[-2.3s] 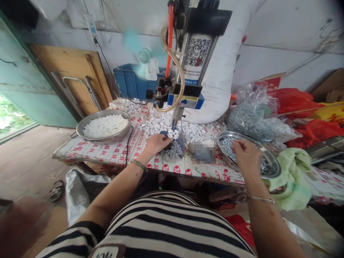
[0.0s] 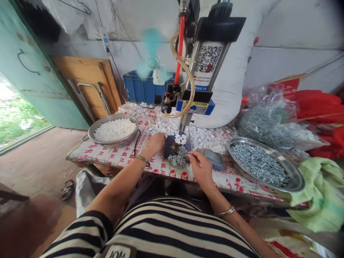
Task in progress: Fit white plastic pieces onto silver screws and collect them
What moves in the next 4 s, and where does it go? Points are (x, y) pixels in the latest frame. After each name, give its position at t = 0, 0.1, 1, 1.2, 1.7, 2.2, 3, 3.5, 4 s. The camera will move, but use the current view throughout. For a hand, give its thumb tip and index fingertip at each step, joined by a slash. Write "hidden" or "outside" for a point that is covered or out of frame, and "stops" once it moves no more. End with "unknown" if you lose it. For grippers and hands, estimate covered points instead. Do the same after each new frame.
ring of white plastic pieces: (181, 139) (181, 139) (181, 139) (180, 137) (181, 135) (183, 138) (183, 144) (129, 194) hidden
left hand: (163, 141)/(165, 138) (167, 144)/(170, 136) (178, 148)/(177, 142) (179, 141)/(176, 134) (181, 137)/(182, 137) (181, 138)/(182, 137) (180, 143)/(180, 141) (134, 192)/(136, 192) (128, 192)/(122, 198)
right hand: (190, 155)/(188, 154) (188, 151)/(186, 150) (189, 152)/(183, 147) (187, 137)/(183, 134) (184, 138)/(180, 134) (204, 159)/(206, 153) (200, 158)/(200, 147) (199, 165)/(198, 163) (197, 166)/(196, 163)

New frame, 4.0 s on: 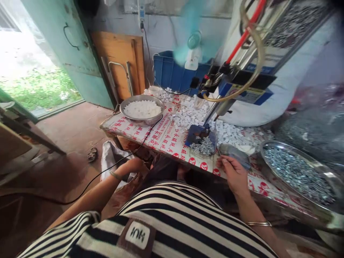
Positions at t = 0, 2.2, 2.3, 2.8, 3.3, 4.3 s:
left hand: (149, 168)/(143, 170) (199, 134)/(199, 137) (198, 135)/(199, 136) (208, 138)/(209, 139) (205, 135)/(206, 137) (216, 139)/(209, 142)

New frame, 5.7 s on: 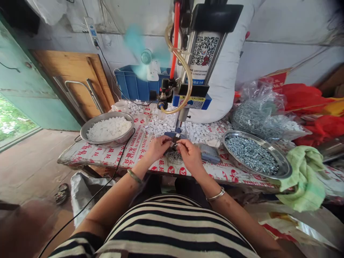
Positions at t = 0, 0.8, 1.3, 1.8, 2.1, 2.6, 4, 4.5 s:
left hand: (169, 141)/(172, 142) (179, 146)/(178, 148) (178, 137)/(179, 129) (178, 136)/(178, 128) (178, 134)/(180, 130) (179, 135)/(180, 132) (176, 138)/(177, 133) (172, 144)/(172, 146)
right hand: (180, 145)/(177, 143) (185, 151)/(179, 146) (183, 132)/(179, 129) (181, 133)/(178, 131) (181, 134)/(177, 130) (202, 153)/(202, 146) (208, 139)/(208, 139) (240, 150)/(239, 152)

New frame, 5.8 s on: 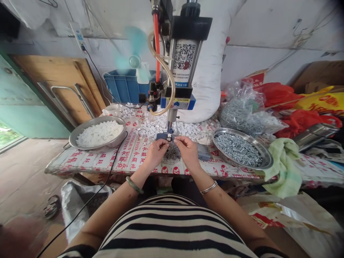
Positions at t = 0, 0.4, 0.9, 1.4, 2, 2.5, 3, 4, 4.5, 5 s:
long silver screw: (174, 140) (171, 144) (177, 136) (170, 144) (173, 144) (168, 145) (168, 145) hidden hidden hidden
left hand: (168, 144)/(170, 146) (169, 147)/(170, 148) (173, 146)/(170, 150) (170, 145)/(170, 151) (151, 139)/(152, 137) (166, 149)/(166, 137) (169, 149)/(165, 136) (169, 136)/(170, 129) (170, 135)/(172, 132) (170, 135)/(171, 133)
right hand: (175, 141)/(174, 139) (173, 146)/(170, 144) (177, 141)/(176, 139) (173, 147)/(170, 146) (175, 147)/(174, 148) (170, 144)/(168, 145) (170, 146)/(167, 145) (172, 132)/(170, 131) (179, 139)/(176, 133) (195, 160)/(195, 153)

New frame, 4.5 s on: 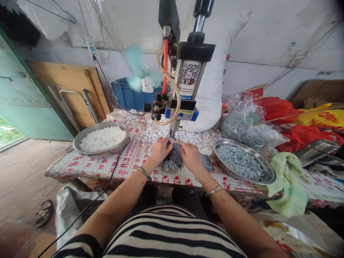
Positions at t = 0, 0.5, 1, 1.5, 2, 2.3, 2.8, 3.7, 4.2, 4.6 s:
left hand: (172, 144)/(173, 141) (172, 144)/(173, 142) (172, 143)/(169, 141) (170, 149)/(169, 146) (167, 164)/(168, 165) (166, 155)/(167, 157) (163, 153)/(164, 155) (169, 155)/(169, 146) stops
right hand: (181, 148)/(177, 141) (196, 171)/(196, 163) (191, 158)/(192, 149) (174, 149)/(172, 138) (226, 155)/(229, 159) (227, 156)/(227, 158) (229, 155)/(229, 156) (179, 152)/(176, 152) (177, 156)/(172, 154) (179, 155)/(173, 154)

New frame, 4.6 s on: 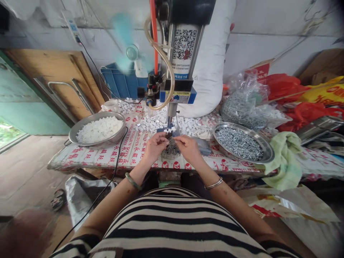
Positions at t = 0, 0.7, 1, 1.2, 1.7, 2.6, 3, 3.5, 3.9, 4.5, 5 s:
long silver screw: (173, 138) (174, 139) (175, 138) (178, 130) (173, 138) (185, 148) (184, 148) (182, 151) (169, 142) hidden hidden
left hand: (169, 143)/(167, 135) (167, 144)/(168, 138) (172, 145)/(178, 140) (169, 142)/(170, 135) (172, 142)/(171, 133) (147, 129)/(147, 127) (152, 130)/(152, 131) (155, 136)/(157, 134) (166, 148)/(168, 136) (169, 148)/(167, 140) (167, 133)/(168, 127)
right hand: (177, 141)/(171, 140) (176, 143)/(173, 143) (178, 140)/(174, 140) (181, 138)/(177, 137) (176, 141)/(172, 139) (189, 155)/(186, 154) (187, 155)/(185, 155) (185, 150)/(184, 150) (171, 144)/(167, 143) (172, 150)/(165, 143) (181, 128)/(176, 125)

